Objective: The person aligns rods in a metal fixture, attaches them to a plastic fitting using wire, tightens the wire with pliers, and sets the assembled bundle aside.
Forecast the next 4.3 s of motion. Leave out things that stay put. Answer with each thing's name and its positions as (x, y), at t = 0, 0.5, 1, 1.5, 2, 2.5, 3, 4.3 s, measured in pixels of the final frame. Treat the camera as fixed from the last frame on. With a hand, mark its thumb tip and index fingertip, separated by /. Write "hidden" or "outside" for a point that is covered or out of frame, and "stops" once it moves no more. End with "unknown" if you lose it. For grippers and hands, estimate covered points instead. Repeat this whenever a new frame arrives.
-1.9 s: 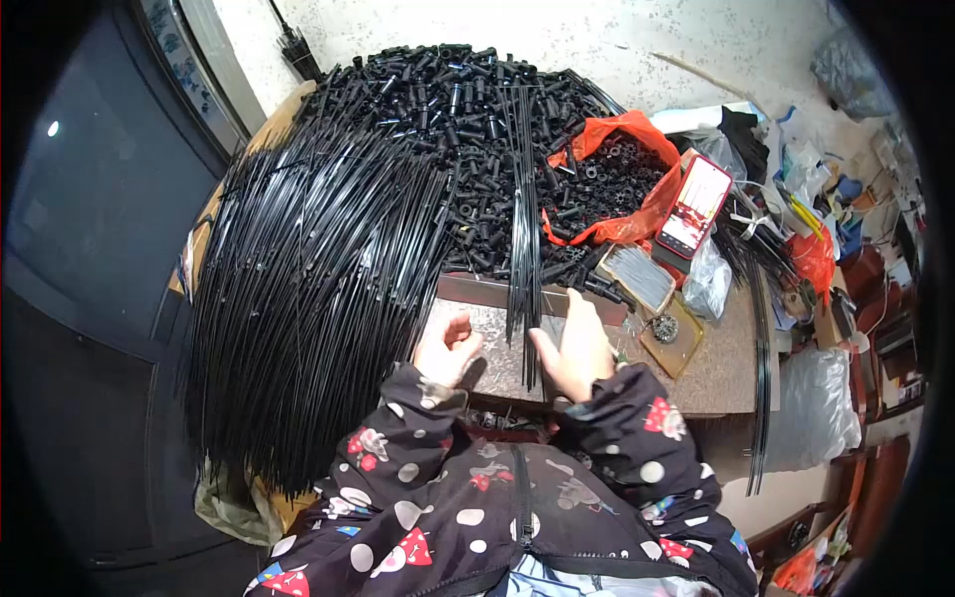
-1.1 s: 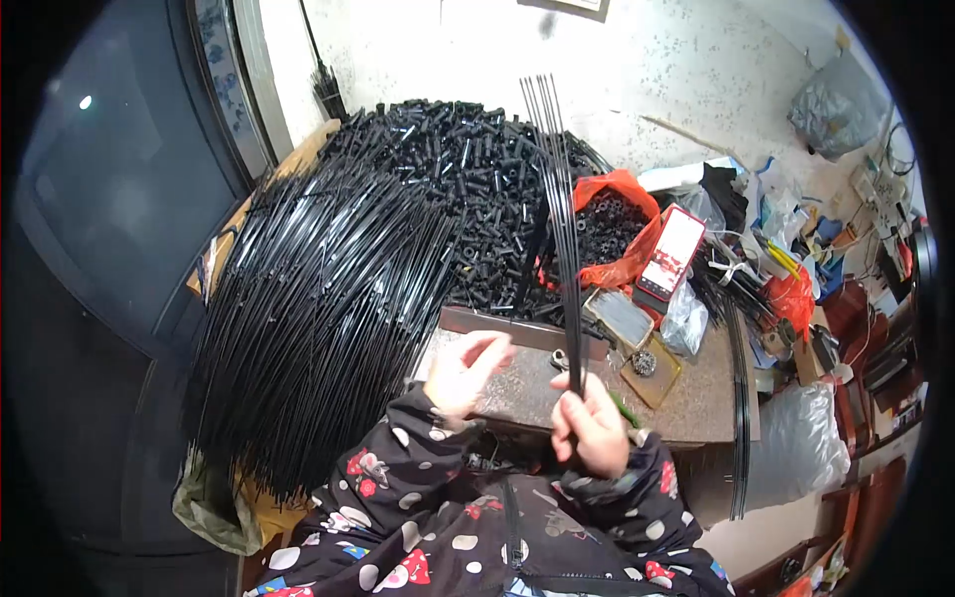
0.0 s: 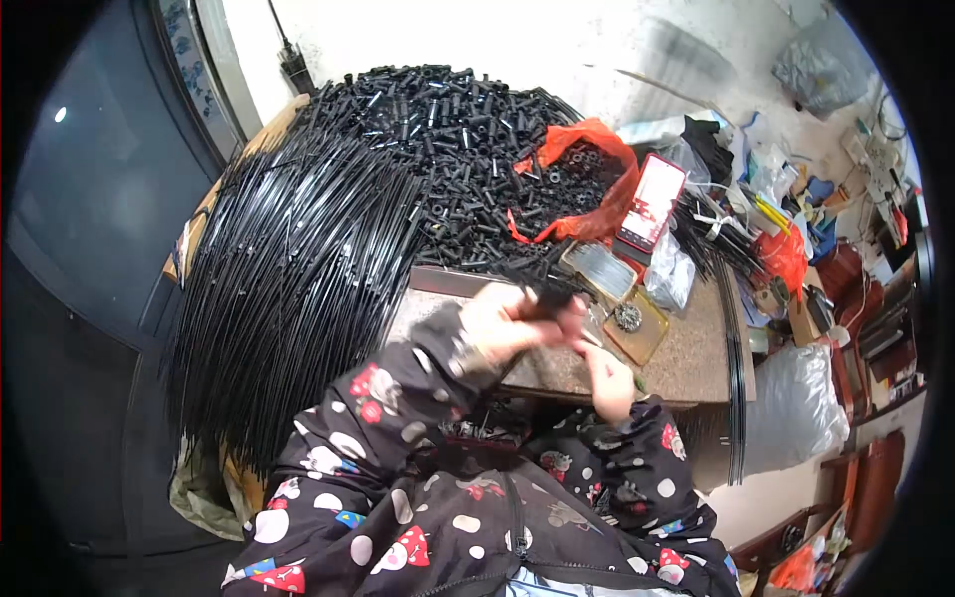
bundle of thin black rods: (549, 298) (528, 345) (536, 335) (537, 342) (540, 337) (526, 381) (518, 365) (507, 389)
left hand: (556, 332)/(574, 310) (523, 389)/(533, 367) (540, 364)/(540, 260) (557, 376)/(573, 355) (565, 359)/(574, 360) (525, 406)/(544, 397) (527, 398)/(541, 388) (503, 417)/(528, 410)
right hand: (586, 358)/(581, 340) (613, 234)/(553, 229) (523, 351)/(515, 334) (538, 345)/(524, 312) (664, 320)/(661, 319) (620, 264)/(626, 250) (652, 268)/(656, 244) (526, 276)/(496, 299)

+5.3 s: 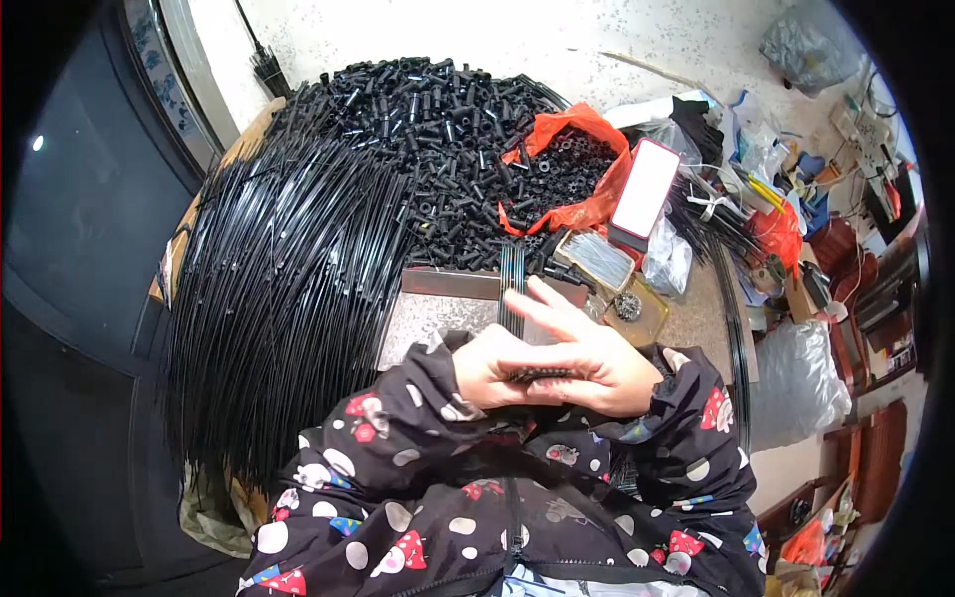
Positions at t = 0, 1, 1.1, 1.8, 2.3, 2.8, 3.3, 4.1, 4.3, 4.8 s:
bundle of thin black rods: (518, 381) (534, 332) (529, 336) (528, 354) (524, 356) (522, 359) (527, 351) (500, 370) (502, 370) (492, 384)
thin metal wire: hidden hidden (580, 331) (588, 347) (584, 350) (578, 352) (546, 342) (520, 456) (498, 454) hidden
left hand: (546, 395)/(573, 365) (568, 342)/(581, 325) (565, 341)/(578, 330) (568, 358)/(582, 347) (568, 364)/(583, 350) (576, 376)/(594, 354) (544, 398)/(552, 342) (506, 404)/(515, 350) (504, 410)/(514, 348) (493, 419)/(508, 355)
right hand: (536, 391)/(515, 334) (608, 341)/(595, 312) (609, 359)/(596, 324) (621, 372)/(611, 342) (615, 377)/(603, 345) (615, 371)/(592, 348) (587, 374)/(559, 344) (641, 236)/(643, 208) (630, 236)/(635, 211) (593, 253)/(593, 246)

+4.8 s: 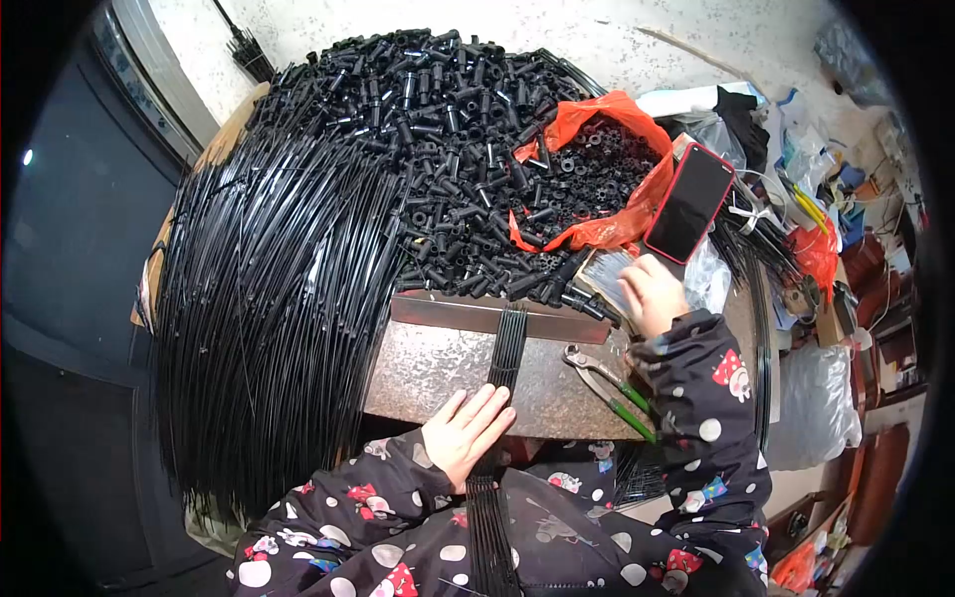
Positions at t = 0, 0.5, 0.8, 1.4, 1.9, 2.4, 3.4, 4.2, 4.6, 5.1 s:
left hand: (488, 476)/(510, 411) (488, 462)/(509, 394) (495, 464)/(512, 397) (503, 448)/(520, 403) (502, 469)/(517, 399) (501, 472)/(514, 402) (483, 461)/(507, 395) stops
right hand: (622, 288)/(623, 280) (558, 313)/(547, 302) (581, 300)/(568, 284) (720, 273)/(720, 268) (727, 270)/(735, 272) (703, 284)/(718, 274) (551, 269)/(560, 251) (550, 259)/(566, 258) (529, 269)/(540, 256) (544, 262)/(554, 255)

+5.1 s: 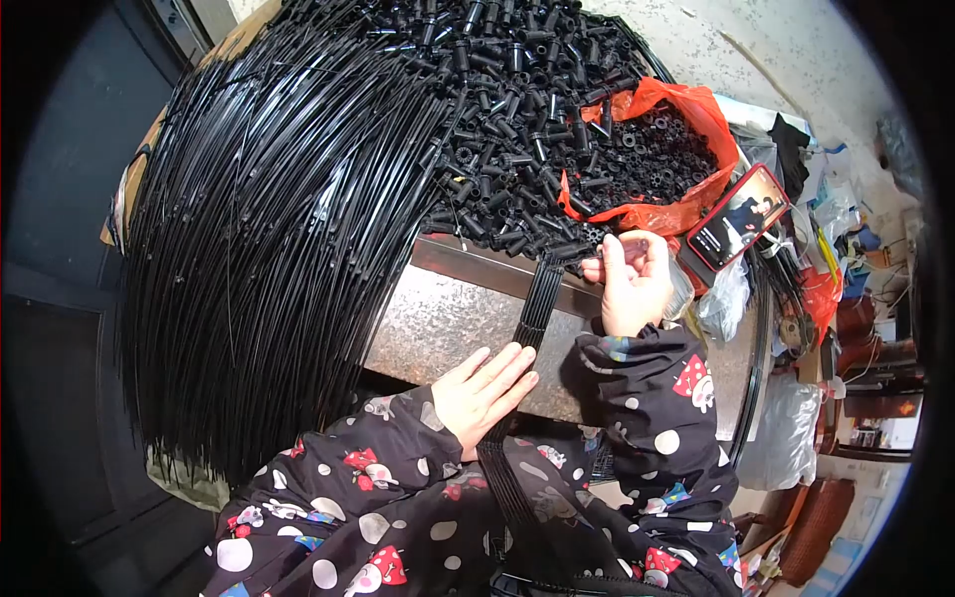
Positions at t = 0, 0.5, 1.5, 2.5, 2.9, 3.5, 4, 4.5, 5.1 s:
thin metal wire: hidden hidden (473, 561) (531, 575) (529, 578) (536, 577) (541, 571) (545, 569) (551, 565)
small dark red-handled tool: (624, 251) (582, 277) hidden hidden hidden hidden hidden hidden hidden
left hand: (496, 437)/(533, 375) (496, 439)/(535, 375) (513, 452)/(545, 381) (497, 444)/(538, 379) stops
right hand: (608, 240)/(618, 236) (564, 282)/(570, 272) (738, 302)/(739, 295) (594, 302)/(588, 287) (597, 300)/(591, 287) (595, 301)/(587, 287) (595, 297)/(586, 283) (586, 292)/(573, 277) (602, 299)/(588, 285)

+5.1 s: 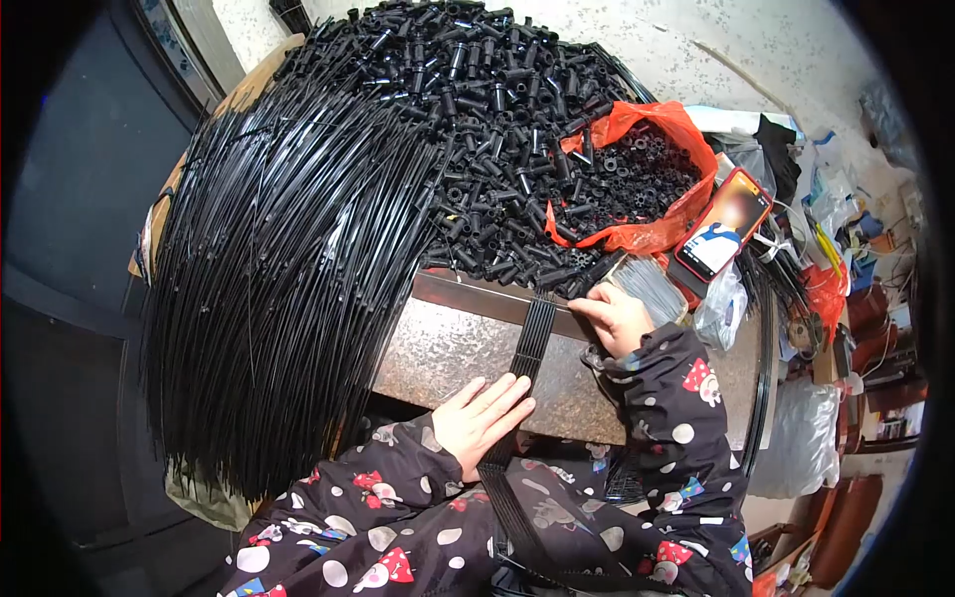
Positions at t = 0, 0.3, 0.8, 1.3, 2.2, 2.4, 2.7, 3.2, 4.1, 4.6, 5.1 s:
thin metal wire: (548, 575) (551, 574) (530, 579) (523, 579) (510, 577) (511, 576) (514, 575) (516, 583) (526, 587) (532, 590) (532, 573)
right hand: (591, 319)/(575, 306) (592, 292)/(590, 280) (654, 307)/(659, 302) (590, 323)/(586, 311) (558, 391)/(560, 366) (558, 431)/(561, 394) (573, 456)/(567, 443) (599, 353)/(588, 332) (581, 317)/(572, 305) (601, 313)/(593, 297) (599, 316)/(580, 302)

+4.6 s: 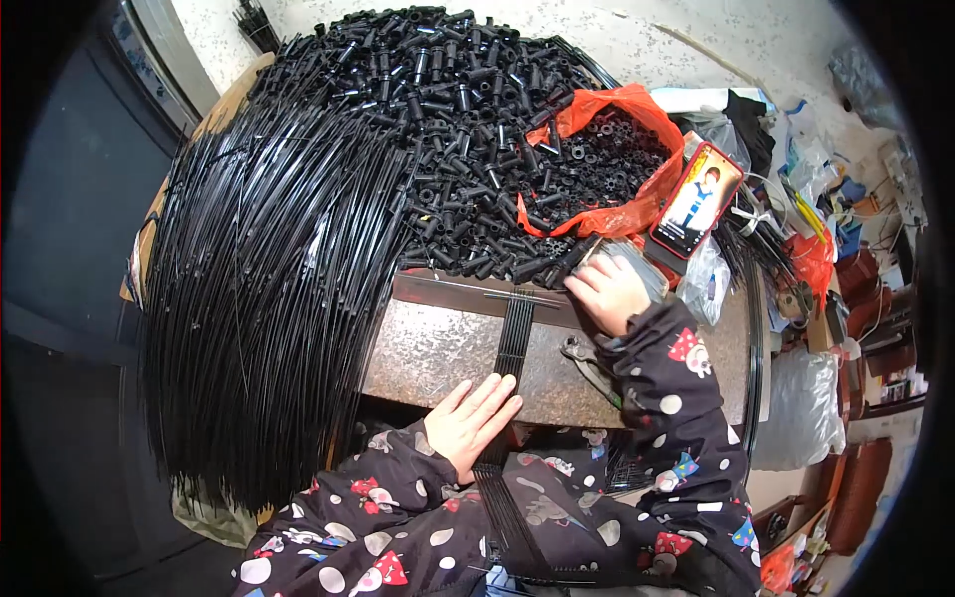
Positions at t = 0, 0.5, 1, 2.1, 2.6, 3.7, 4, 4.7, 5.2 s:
bundle of thin black rods: (497, 428) (497, 422) (503, 461) (702, 510) hidden (519, 502) (508, 535) (505, 557) (504, 557)
thin metal wire: (537, 579) (532, 560) (522, 527) hidden hidden (552, 409) (565, 437) (551, 439) (537, 448)
black plastic fitting: hidden hidden hidden hidden hidden hidden (470, 395) (473, 416) (507, 440)
black plastic fitting: hidden hidden hidden hidden hidden hidden hidden (435, 423) (451, 434)
left hand: (489, 464)/(517, 398) (489, 463)/(517, 395) (503, 477)/(522, 420) (590, 584)/(627, 544) outside/(614, 572) (482, 257)/(480, 243) (485, 386)/(481, 377) (481, 431)/(487, 425) (492, 454)/(511, 433)
right hand: (579, 297)/(569, 282) (578, 300)/(558, 288) (505, 565)/(471, 504) (821, 474)/(798, 465) (538, 459)/(513, 444) (552, 417)/(542, 410) (559, 444)/(552, 433) (544, 449)/(544, 436) (523, 460)/(539, 446)

